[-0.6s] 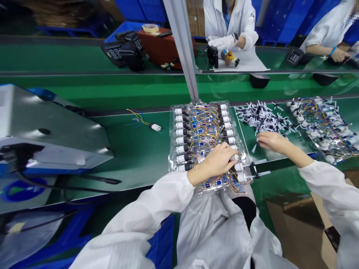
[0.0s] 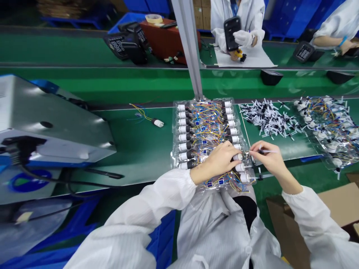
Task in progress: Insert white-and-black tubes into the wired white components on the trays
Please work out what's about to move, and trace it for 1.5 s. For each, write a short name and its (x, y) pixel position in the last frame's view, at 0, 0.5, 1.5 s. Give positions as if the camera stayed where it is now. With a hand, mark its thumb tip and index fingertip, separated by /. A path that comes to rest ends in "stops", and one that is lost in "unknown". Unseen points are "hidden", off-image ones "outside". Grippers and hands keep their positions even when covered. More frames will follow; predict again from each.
white-and-black tube: (266, 152) (258, 156) (257, 158)
right hand: (251, 151)/(255, 152) (244, 156)/(248, 157) (243, 156)/(247, 158)

